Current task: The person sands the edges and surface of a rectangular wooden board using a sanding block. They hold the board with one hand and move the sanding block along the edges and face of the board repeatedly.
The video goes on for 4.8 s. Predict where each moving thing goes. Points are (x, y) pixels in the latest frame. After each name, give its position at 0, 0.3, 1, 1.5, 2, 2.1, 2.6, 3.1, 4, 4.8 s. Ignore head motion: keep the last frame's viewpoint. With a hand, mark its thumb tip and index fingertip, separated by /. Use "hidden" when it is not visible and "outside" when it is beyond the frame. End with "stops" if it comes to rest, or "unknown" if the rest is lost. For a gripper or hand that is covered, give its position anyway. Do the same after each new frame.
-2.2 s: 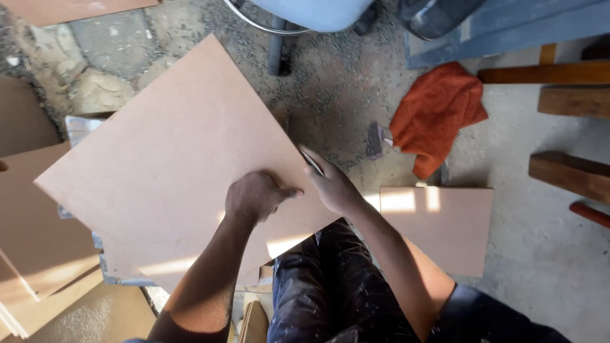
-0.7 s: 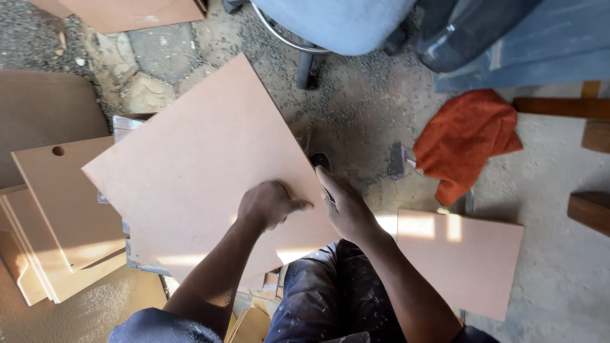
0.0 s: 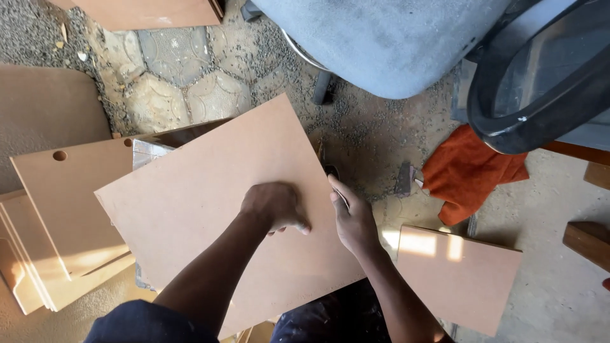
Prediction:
large rectangular tan wooden board: (238, 217) (237, 217) (244, 245) (243, 243) (248, 240) (247, 240) (242, 239) (242, 243) (248, 239) (244, 238)
folded gray and teal sandpaper: (340, 195) (344, 193) (351, 263) (341, 233) (328, 202) (328, 228) (330, 237) (344, 233) (354, 236) (349, 245)
left hand: (310, 233)/(295, 223) (308, 234)/(292, 228) (327, 264)/(305, 275) (322, 260)/(306, 274) (322, 257)/(308, 270) (317, 256)/(309, 269) (317, 256)/(307, 270) (321, 265)/(303, 274) (325, 266)/(301, 264) (323, 264)/(297, 264)
right hand: (333, 193)/(327, 175) (333, 189)/(328, 172) (346, 266)/(347, 240) (320, 254)/(330, 220) (303, 218)/(309, 187) (310, 248)/(317, 219) (314, 242)/(337, 207) (331, 236)/(338, 208) (348, 232)/(341, 213) (345, 246)/(338, 228)

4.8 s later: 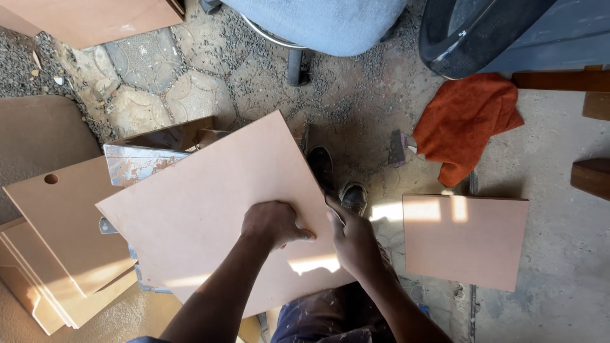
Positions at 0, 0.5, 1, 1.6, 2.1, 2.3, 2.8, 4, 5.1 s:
folded gray and teal sandpaper: (335, 212) (349, 206) (353, 222) (347, 205) (336, 189) (343, 204) (347, 207) (332, 219) (311, 169)
left hand: (314, 237)/(289, 241) (313, 239)/(291, 244) (319, 241)/(296, 242) (319, 240)/(299, 236) (317, 239)/(295, 236) (318, 240)/(296, 235) (318, 237)/(298, 232) (315, 238)/(297, 233) (314, 238)/(301, 226)
right hand: (331, 213)/(323, 198) (341, 189)/(348, 194) (344, 229)/(339, 216) (335, 210)/(333, 208) (323, 183)/(322, 188) (332, 207)/(332, 207) (333, 212)/(334, 210) (331, 222)/(326, 197) (309, 179)/(303, 154)

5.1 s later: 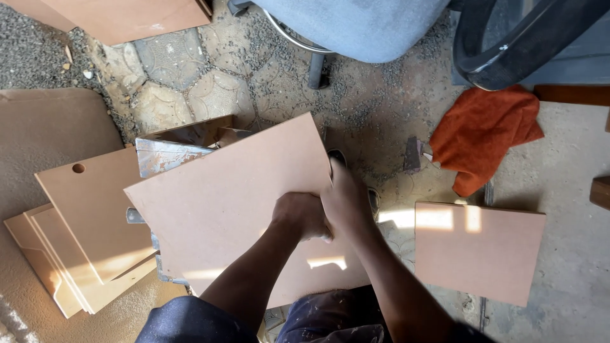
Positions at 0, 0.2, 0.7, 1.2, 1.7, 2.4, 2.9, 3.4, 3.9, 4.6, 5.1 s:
folded gray and teal sandpaper: (332, 171) (338, 185) (343, 204) (352, 185) (358, 211) (352, 204) (335, 167) (347, 198) (352, 201) (337, 176) (343, 194)
right hand: (330, 181)/(324, 157) (339, 195)/(332, 167) (346, 221)/(339, 192) (342, 161)/(335, 164) (353, 209)/(342, 202) (344, 202)/(343, 179) (328, 175)/(332, 148) (338, 201)/(336, 174) (343, 204)/(344, 170) (329, 182)/(331, 152) (333, 193)/(336, 163)

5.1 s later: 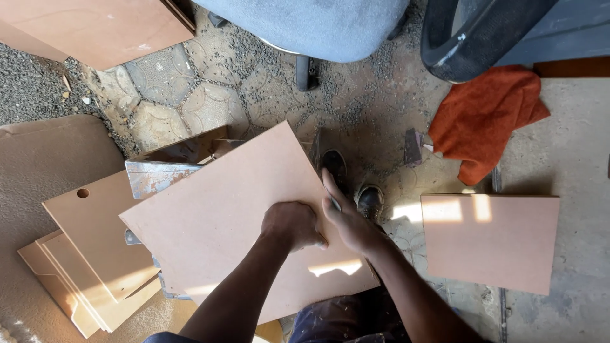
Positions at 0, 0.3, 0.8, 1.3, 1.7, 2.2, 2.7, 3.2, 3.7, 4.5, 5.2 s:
large rectangular tan wooden board: (251, 228) (253, 230) (252, 226) (255, 226) (255, 230) (256, 237) (251, 238) (243, 234) (246, 236) (239, 239) (237, 238)
folded gray and teal sandpaper: (333, 199) (312, 170) (328, 177) (367, 197) (360, 206) (350, 214) (317, 154) (315, 150) (324, 177) (313, 161) (315, 160)
left hand: (327, 243)/(310, 238) (327, 242)/(309, 237) (326, 235)/(311, 234) (348, 206)/(329, 206) (295, 140)/(265, 121) (276, 120)/(276, 144) (264, 125)/(272, 148) (268, 121)/(278, 144) (272, 126)/(277, 148) stops
right hand: (321, 200)/(323, 169) (301, 172)/(300, 141) (326, 186)/(318, 159) (366, 192)/(360, 173) (361, 204)/(348, 191) (336, 227)/(341, 207) (291, 144)/(302, 139) (286, 142)/(303, 140) (322, 182)/(315, 158) (308, 162)/(305, 138) (308, 160)/(306, 140)

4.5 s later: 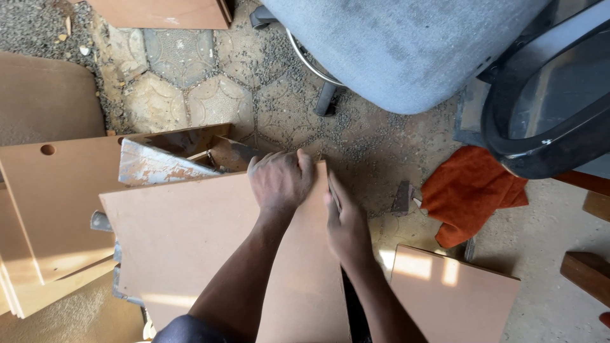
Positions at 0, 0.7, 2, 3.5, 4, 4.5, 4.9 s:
large rectangular tan wooden board: (232, 255) (230, 254) (243, 283) (252, 279) stops
folded gray and teal sandpaper: (334, 195) (335, 195) (331, 236) (347, 222) (340, 239) (333, 196) (337, 191)
left hand: (301, 150)/(297, 177) (301, 150)/(298, 174) (303, 179)/(293, 195) (322, 183)/(306, 201) stops
right hand: (329, 195)/(330, 170) (330, 194)/(331, 172) (324, 241)/(331, 215) (343, 214)/(335, 197) (331, 246)/(340, 219) (330, 198)/(331, 179) (331, 188)/(327, 177)

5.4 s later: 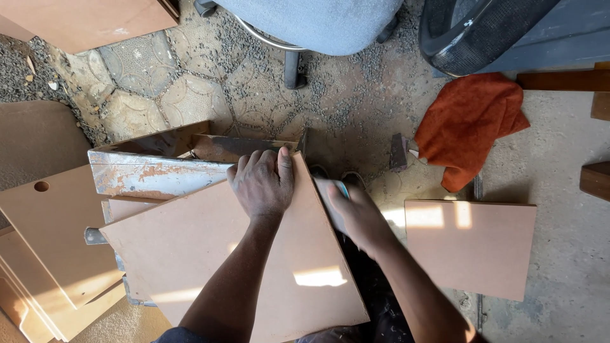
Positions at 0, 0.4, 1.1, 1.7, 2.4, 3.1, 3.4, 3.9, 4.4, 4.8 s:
folded gray and teal sandpaper: (332, 200) (327, 187) (329, 191) (321, 164) (302, 153) (326, 213) (292, 137) (327, 177) (309, 166) (310, 186)
right hand: (329, 180)/(324, 203) (316, 169)/(306, 174) (332, 180)/(327, 175) (330, 152)/(321, 149) (289, 169)/(305, 133) (320, 224)/(321, 190) (285, 119)/(290, 128) (328, 151)/(336, 172) (303, 165)/(298, 145) (291, 180)/(296, 152)

